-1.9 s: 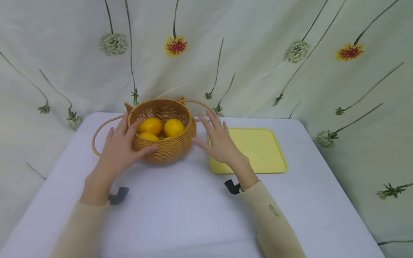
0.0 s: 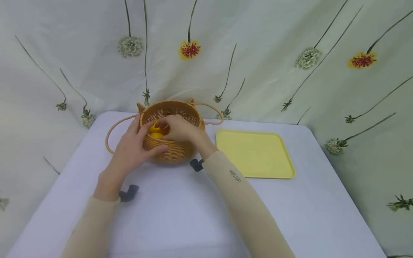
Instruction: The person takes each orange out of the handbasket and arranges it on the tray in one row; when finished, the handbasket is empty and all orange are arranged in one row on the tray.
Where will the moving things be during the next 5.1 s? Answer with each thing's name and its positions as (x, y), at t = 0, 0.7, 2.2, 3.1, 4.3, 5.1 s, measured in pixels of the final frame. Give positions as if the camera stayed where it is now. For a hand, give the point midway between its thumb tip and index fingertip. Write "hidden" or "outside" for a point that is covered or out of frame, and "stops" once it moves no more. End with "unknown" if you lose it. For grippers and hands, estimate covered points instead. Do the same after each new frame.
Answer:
yellow-orange orange: (156, 137) (157, 138) (195, 118) (199, 121) stops
right hand: (150, 133) (146, 136) (183, 115) (188, 119) stops

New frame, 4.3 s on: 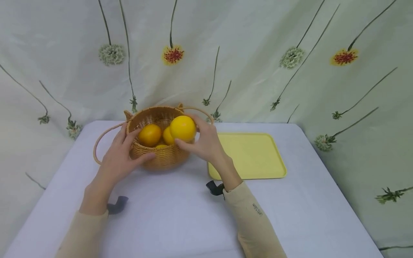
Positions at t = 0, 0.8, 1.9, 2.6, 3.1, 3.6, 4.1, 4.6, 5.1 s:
yellow-orange orange: (183, 129) (184, 128) (184, 130) (185, 130) (185, 130) (187, 129) (186, 128) (196, 124) (216, 126)
right hand: (172, 127) (173, 127) (173, 127) (173, 126) (174, 127) (175, 127) (175, 126) (185, 122) (207, 123)

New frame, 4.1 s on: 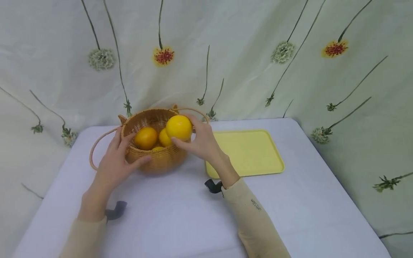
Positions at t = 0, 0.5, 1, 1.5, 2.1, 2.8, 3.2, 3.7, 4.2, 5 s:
yellow-orange orange: (179, 128) (189, 123) (210, 125) (215, 137) (212, 135) stops
right hand: (168, 127) (178, 122) (202, 123) (208, 133) (204, 135) (208, 132) (208, 121) (189, 117) (155, 119) (151, 138)

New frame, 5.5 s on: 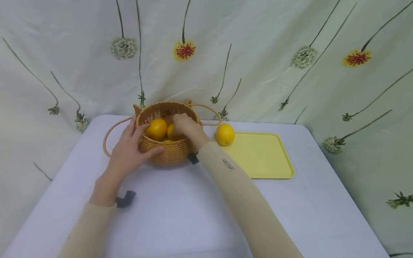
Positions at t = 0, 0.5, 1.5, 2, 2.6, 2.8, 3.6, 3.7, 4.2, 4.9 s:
yellow-orange orange: (176, 132) (174, 132) (167, 126) (165, 120) (175, 118) (180, 116) (218, 114) (222, 116) (238, 119) (245, 129)
right hand: (167, 131) (166, 133) (157, 123) (157, 119) (167, 115) (172, 112) (209, 111) (213, 112) (229, 114) (237, 124)

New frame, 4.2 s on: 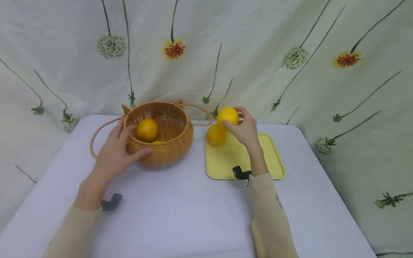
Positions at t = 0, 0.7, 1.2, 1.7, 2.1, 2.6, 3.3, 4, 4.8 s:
yellow-orange orange: (228, 120) (237, 130) (236, 135) (237, 135) stops
right hand: (220, 115) (229, 125) (227, 130) (229, 128) (229, 121) (219, 116) (214, 117) (204, 118) (202, 119)

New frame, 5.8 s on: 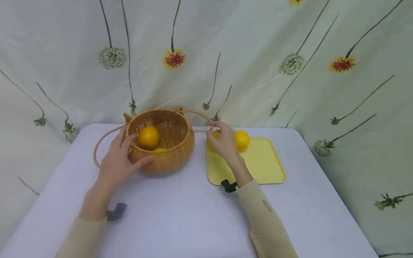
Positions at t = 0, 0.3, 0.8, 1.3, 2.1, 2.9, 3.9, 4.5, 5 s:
deeper-colored orange: (148, 138) (148, 138) (148, 138) (148, 138) (143, 143) (145, 144) (155, 130) (175, 128) (190, 124)
right hand: (201, 127) (197, 124) (167, 118) (148, 122) (135, 142) (138, 142) (148, 131) (163, 127) (178, 123)

